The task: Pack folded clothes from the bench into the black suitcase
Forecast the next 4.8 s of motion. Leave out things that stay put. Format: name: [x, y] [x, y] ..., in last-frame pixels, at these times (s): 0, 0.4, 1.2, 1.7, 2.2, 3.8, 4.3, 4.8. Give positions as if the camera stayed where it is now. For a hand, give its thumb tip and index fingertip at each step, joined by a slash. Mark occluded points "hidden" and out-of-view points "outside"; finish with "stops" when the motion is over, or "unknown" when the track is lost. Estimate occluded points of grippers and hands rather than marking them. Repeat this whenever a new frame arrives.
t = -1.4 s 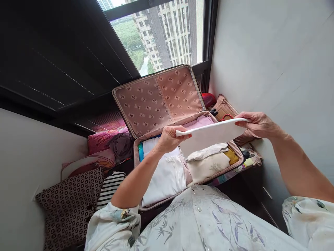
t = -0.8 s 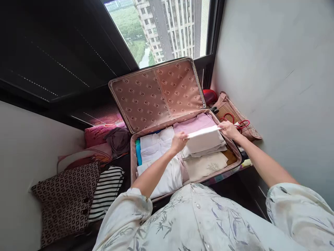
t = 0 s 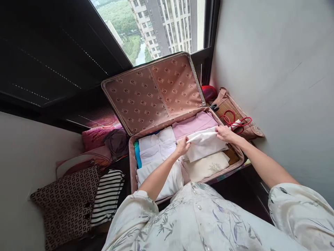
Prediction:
folded white clothes: [205, 143] [203, 143] [203, 147] [197, 154] [163, 181] [157, 179] [159, 158] [155, 167]
left hand: [189, 144]/[189, 143] [187, 143]/[181, 136] [190, 149]/[187, 143] [176, 157]/[174, 153] [144, 193]/[139, 177] [143, 180]/[145, 177] [153, 151]/[153, 147] [144, 169]/[147, 168]
right hand: [217, 134]/[215, 133] [214, 134]/[211, 128] [213, 141]/[214, 138] [215, 150]/[216, 147] [177, 167]/[176, 158] [173, 173]/[169, 168] unknown

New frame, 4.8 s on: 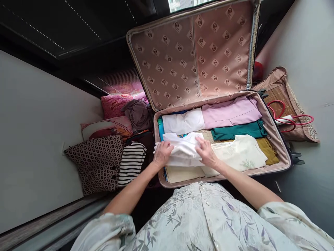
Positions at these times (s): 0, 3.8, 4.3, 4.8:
folded white clothes: [183, 149] [191, 162] [195, 162] [199, 162]
left hand: [171, 149]/[173, 148] [180, 168]/[175, 161] unknown

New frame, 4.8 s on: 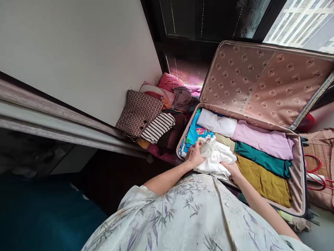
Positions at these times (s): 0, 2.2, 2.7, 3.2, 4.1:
folded white clothes: [213, 157] [138, 154] [168, 133] [169, 129] [169, 129]
right hand: [220, 161]/[223, 156] [157, 139]/[159, 135] unknown

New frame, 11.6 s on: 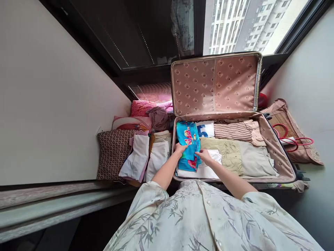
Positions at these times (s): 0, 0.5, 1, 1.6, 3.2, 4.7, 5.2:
turquoise floral garment: [188, 145] [178, 138] [141, 158] [138, 157] stops
plain white folded shirt: [206, 166] [206, 166] [206, 166] [197, 165] [200, 127] [224, 142] [237, 133]
white jersey with blue 15: [206, 130] [206, 130] [206, 130] [206, 130] hidden [231, 137] [245, 119]
pink striped garment: [233, 131] [233, 131] [233, 131] [233, 131] [234, 129] [238, 125] hidden
small white and blue garment: hidden hidden hidden hidden hidden [210, 141] [219, 149]
left hand: [191, 144]/[188, 141] [171, 131]/[172, 124] [136, 172]/[131, 168] [183, 165]/[183, 155] [191, 128]/[188, 125] [222, 160]/[226, 157] [221, 133]/[217, 128]
right hand: [195, 153]/[198, 152] [179, 140]/[180, 134] [172, 155]/[173, 151] [203, 163]/[201, 161] [240, 133]/[248, 131] unknown

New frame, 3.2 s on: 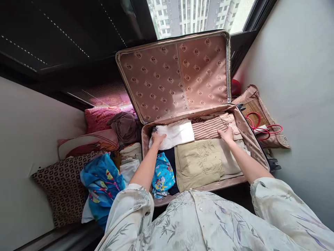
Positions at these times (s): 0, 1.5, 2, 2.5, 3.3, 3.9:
plain white folded shirt: [174, 134] [200, 156] [214, 139] [209, 129] [214, 128] [204, 158]
white jersey with blue 15: hidden [205, 150] [219, 122] hidden hidden hidden
small white and blue garment: hidden [186, 153] [196, 162] [195, 159] [191, 179] hidden
left hand: [165, 135]/[161, 132] [200, 176]/[204, 171] [196, 142]/[191, 136] [196, 165]/[194, 154] unknown

